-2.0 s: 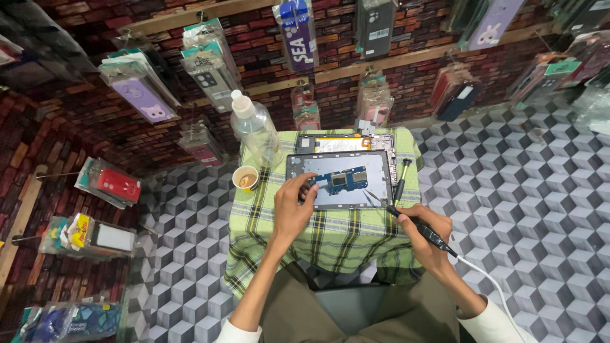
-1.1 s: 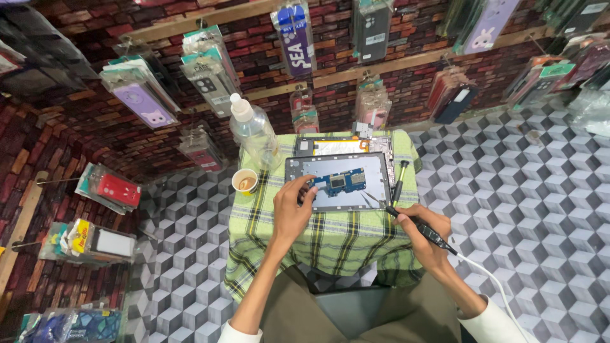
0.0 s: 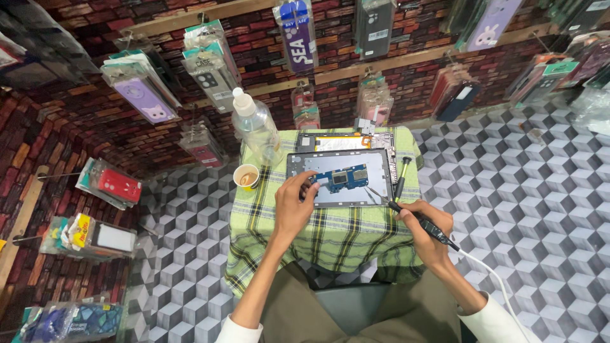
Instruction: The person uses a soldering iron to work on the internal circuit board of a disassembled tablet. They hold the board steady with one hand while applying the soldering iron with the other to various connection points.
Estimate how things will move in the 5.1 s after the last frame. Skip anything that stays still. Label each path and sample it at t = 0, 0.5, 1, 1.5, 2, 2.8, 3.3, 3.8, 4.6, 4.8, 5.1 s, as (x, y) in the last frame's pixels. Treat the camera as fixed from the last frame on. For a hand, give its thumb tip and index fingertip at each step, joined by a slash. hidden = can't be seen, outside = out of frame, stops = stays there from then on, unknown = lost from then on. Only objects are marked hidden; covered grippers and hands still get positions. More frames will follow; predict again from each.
black soldering iron: (417, 220) (416, 220) (416, 220) (415, 220) (413, 221) (410, 223) (400, 225) (395, 225) stops
right hand: (406, 212)/(400, 205) (407, 212)/(401, 205) (406, 212)/(401, 204) (405, 212)/(401, 203) (401, 213)/(398, 205) (398, 214)/(395, 206) (389, 220)/(388, 212) (383, 221)/(383, 210) stops

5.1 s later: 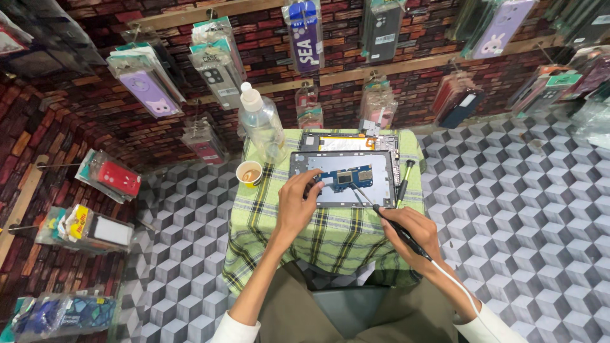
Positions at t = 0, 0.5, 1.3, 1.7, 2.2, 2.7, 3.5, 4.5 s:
black soldering iron: (395, 227) (395, 225) (391, 226) (396, 227) (413, 218) (410, 217) (398, 216) (392, 220)
left hand: (321, 184)/(320, 172) (321, 184)/(320, 172) (321, 184)/(320, 171) (321, 184)/(321, 172) (321, 183)/(320, 171) (320, 184)/(319, 171) (319, 184)/(319, 171) (320, 185)/(317, 159)
right hand: (384, 222)/(383, 211) (385, 222)/(387, 208) (379, 226)/(381, 214) (386, 223)/(388, 210) (404, 211)/(404, 201) (398, 212)/(400, 200) (391, 215)/(394, 202) (383, 223)/(383, 206)

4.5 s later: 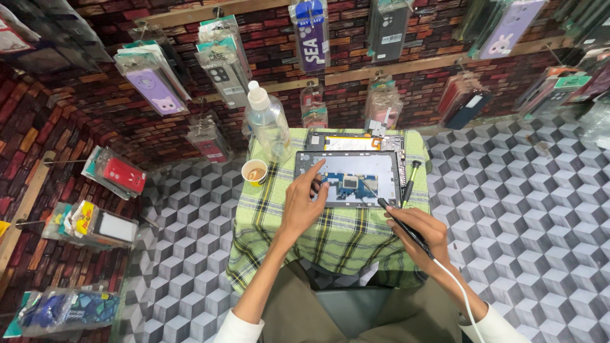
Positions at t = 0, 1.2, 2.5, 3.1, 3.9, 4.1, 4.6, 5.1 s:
black soldering iron: (398, 221) (391, 226) (369, 218) (364, 224) (371, 222) stops
left hand: (327, 185)/(324, 159) (328, 188)/(329, 171) (328, 189)/(324, 172) stops
right hand: (390, 224)/(390, 207) (384, 234)/(382, 216) (365, 222)/(362, 207) stops

